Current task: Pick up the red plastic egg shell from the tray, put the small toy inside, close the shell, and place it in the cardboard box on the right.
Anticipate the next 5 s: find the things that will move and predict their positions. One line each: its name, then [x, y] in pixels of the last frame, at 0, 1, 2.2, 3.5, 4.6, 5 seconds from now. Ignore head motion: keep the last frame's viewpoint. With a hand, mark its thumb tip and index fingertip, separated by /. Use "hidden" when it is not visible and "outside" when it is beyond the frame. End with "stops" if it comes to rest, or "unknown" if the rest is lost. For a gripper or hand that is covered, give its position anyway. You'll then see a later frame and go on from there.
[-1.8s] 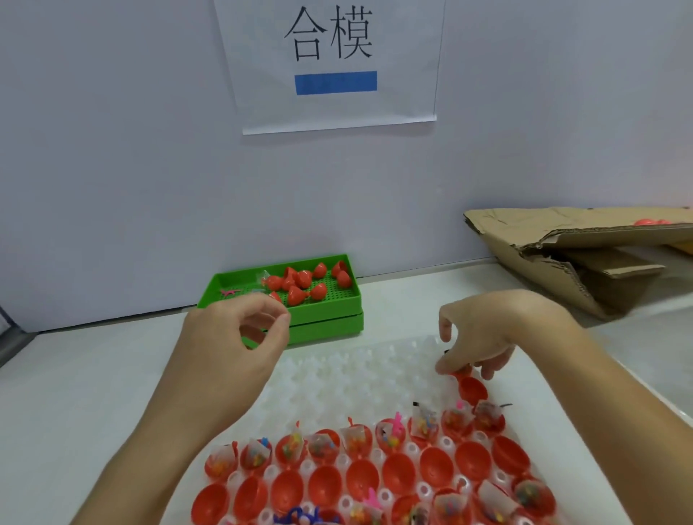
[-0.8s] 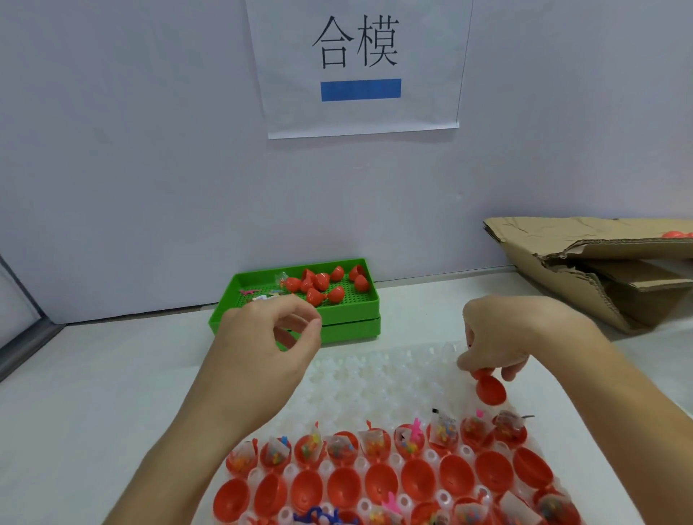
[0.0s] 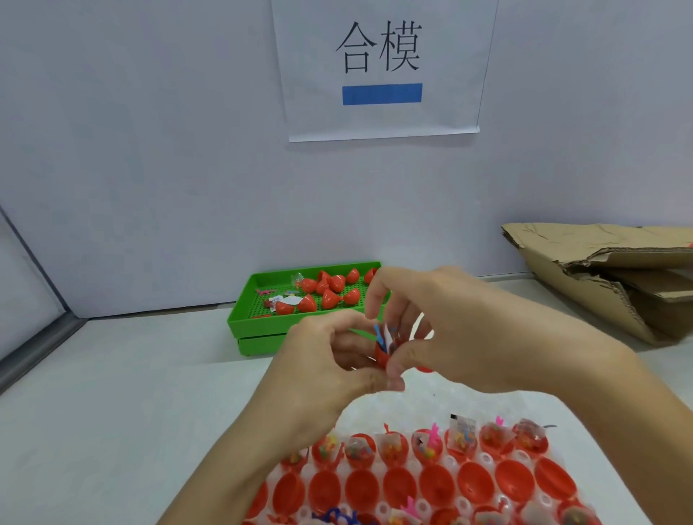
red plastic egg shell: [398, 358] [376, 330] [412, 359] [390, 331] [390, 319] [375, 303]
small blue toy in wrapper: [382, 338] [365, 321] [380, 338] [376, 317] [357, 301] [341, 289]
left hand: [404, 388]/[394, 336] [392, 346]/[382, 318] [399, 374]/[404, 343] [389, 335]/[383, 305] [380, 314]/[379, 293] [364, 303]/[365, 282]
right hand: [379, 370]/[368, 321] [371, 335]/[358, 303] [388, 329]/[391, 334] [384, 316]/[370, 312] [389, 287]/[364, 261] [389, 313]/[369, 288]

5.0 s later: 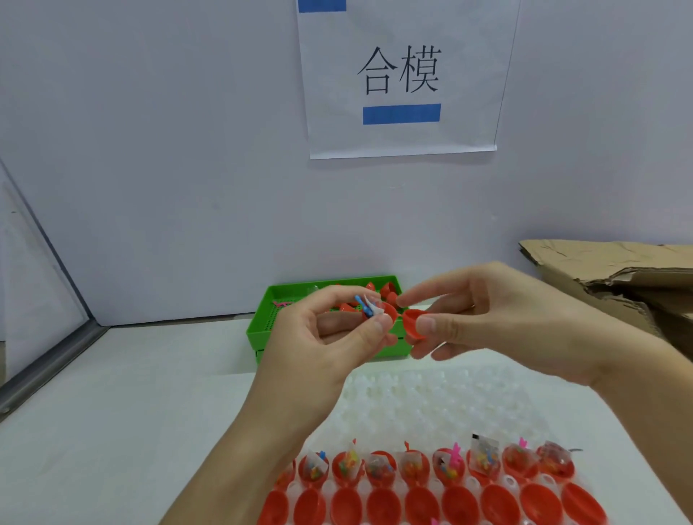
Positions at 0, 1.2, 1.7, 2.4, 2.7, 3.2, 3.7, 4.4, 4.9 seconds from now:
red plastic egg shell: [400, 320] [389, 306] [396, 301] [399, 298] [398, 293] [392, 296] [385, 297] [384, 297] [381, 310]
small blue toy in wrapper: [367, 306] [376, 313] [383, 307] [388, 307] [386, 303] [378, 298] hidden hidden hidden
left hand: [391, 320]/[390, 299] [395, 309]/[405, 288] [385, 306]/[402, 281] [392, 313]/[402, 287] [396, 312]/[395, 279] [383, 301]/[392, 266] [397, 316]/[390, 280] [397, 317]/[385, 272] [379, 328]/[392, 291]
right hand: [415, 330]/[392, 305] [382, 308]/[387, 294] [387, 305]/[391, 291] [394, 308]/[394, 292] [397, 303]/[396, 292] [393, 302]/[387, 286] [399, 309]/[391, 281] [393, 305]/[394, 283] [389, 322]/[387, 303]

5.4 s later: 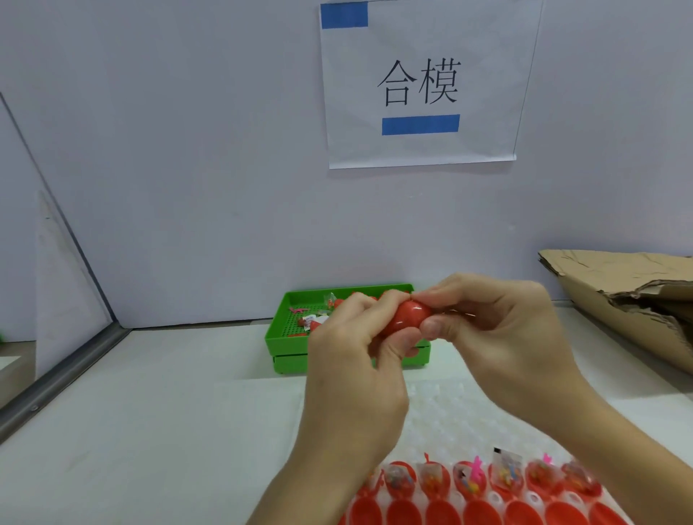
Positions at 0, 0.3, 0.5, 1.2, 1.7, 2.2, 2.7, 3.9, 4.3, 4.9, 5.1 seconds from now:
red plastic egg shell: [406, 318] [405, 309] [403, 309] [398, 317] [409, 322] [411, 325] [387, 310] [391, 314] [400, 316] [403, 325] [405, 326]
left hand: [409, 318]/[421, 289] [421, 326]/[424, 282] [426, 328]/[414, 280] [424, 321]/[414, 309] [415, 333]/[400, 297] [407, 334]/[396, 296] [386, 297]/[419, 320] [422, 328]/[411, 300] [433, 333]/[414, 294] [434, 343]/[429, 294] [432, 337]/[438, 293]
right hand: [414, 320]/[414, 304] [428, 316]/[413, 288] [429, 308]/[412, 277] [404, 347]/[394, 300] [396, 325]/[376, 326] [402, 332]/[376, 325] [403, 338]/[389, 280] [410, 288]/[388, 309] [421, 301]/[400, 298] [419, 311]/[406, 317] [417, 312]/[406, 320]

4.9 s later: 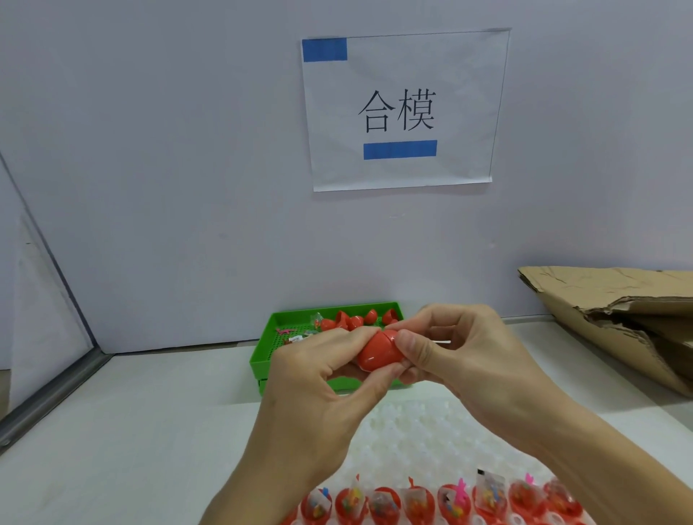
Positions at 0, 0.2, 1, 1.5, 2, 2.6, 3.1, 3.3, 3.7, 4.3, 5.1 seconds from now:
red plastic egg shell: [380, 351] [381, 351] [376, 341] [373, 352] [369, 344] [379, 349] [389, 349] [391, 346] [390, 348] [396, 350] [395, 340]
left hand: [410, 368]/[404, 319] [407, 363]/[411, 319] [399, 357]/[389, 312] [380, 367]/[402, 334] [396, 351]/[394, 325] [397, 360]/[388, 320] [413, 370]/[399, 316] [407, 363]/[404, 319] [389, 358]/[395, 310] [392, 368]/[406, 322] [408, 369]/[407, 305]
right hand: [394, 336]/[384, 342] [393, 337]/[384, 344] [387, 336]/[383, 332] [381, 359]/[383, 348] [381, 343]/[378, 333] [375, 342]/[356, 344] [415, 334]/[366, 358] [418, 336]/[363, 353] [417, 338]/[362, 352] [410, 334]/[351, 348] [415, 323]/[360, 345]

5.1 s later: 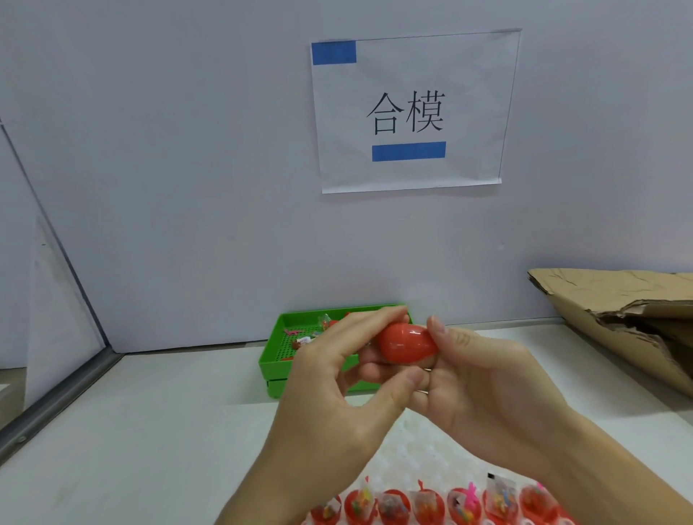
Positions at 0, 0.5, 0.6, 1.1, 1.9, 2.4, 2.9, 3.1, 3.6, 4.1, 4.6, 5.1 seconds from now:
red plastic egg shell: [406, 343] [382, 322] [384, 324] [380, 341] [389, 332] [379, 330] [371, 329] [371, 338] [456, 302] hidden hidden hidden
left hand: [419, 372]/[418, 308] [390, 333]/[398, 310] [397, 338]/[392, 311] [403, 358]/[395, 328] [407, 348]/[403, 308] [371, 320]/[385, 313] [389, 338]/[374, 308] [398, 349]/[373, 310] [441, 386]/[403, 308] [373, 338]/[355, 297] [331, 409]/[333, 427] [288, 463]/[290, 460]
right hand: [427, 326]/[371, 347] [421, 304]/[369, 355] [412, 306]/[374, 354] [387, 344]/[378, 330] [402, 332]/[381, 311] [401, 335]/[385, 304] [412, 322]/[398, 310] [393, 328]/[391, 326] [449, 291]/[443, 295] [631, 259]/[622, 246] [444, 377]/[423, 384] [417, 394]/[396, 407]

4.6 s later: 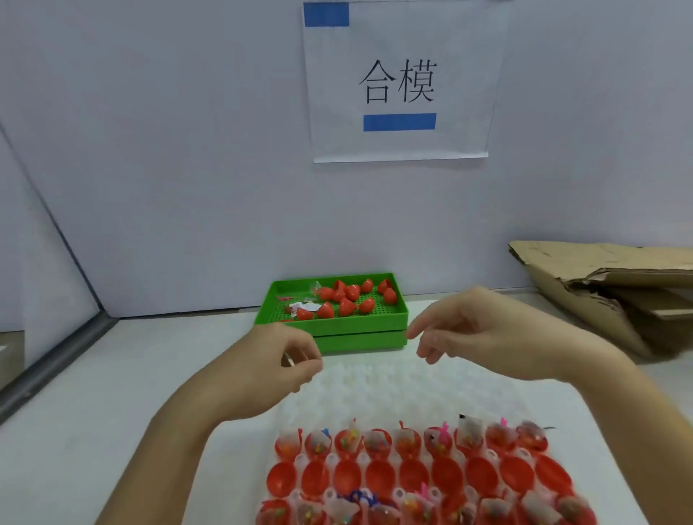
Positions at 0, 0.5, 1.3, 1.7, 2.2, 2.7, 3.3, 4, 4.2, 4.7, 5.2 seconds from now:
red plastic egg shell with wrapped toy: [285, 462] [285, 462] [281, 454] [330, 405] [350, 355] [359, 328] [369, 316] [375, 324] [372, 325] [371, 320] [369, 318]
left hand: [321, 361]/[322, 376] [282, 408]/[284, 406] [286, 457]/[295, 417] [332, 412]/[340, 380] [349, 369]/[346, 354] [350, 330]/[347, 311] [356, 321]/[364, 303] [373, 334]/[377, 322] [370, 326]/[381, 309] [376, 329]/[371, 303] [365, 325]/[370, 299]
right hand: [423, 332]/[404, 338] [398, 345]/[379, 356] [389, 357]/[374, 368] [308, 459]/[317, 386] [348, 361]/[339, 342] [363, 334]/[359, 331] [387, 316]/[371, 308] [386, 326]/[358, 313] [383, 327]/[352, 308] [387, 324]/[356, 302] [387, 324]/[355, 302]

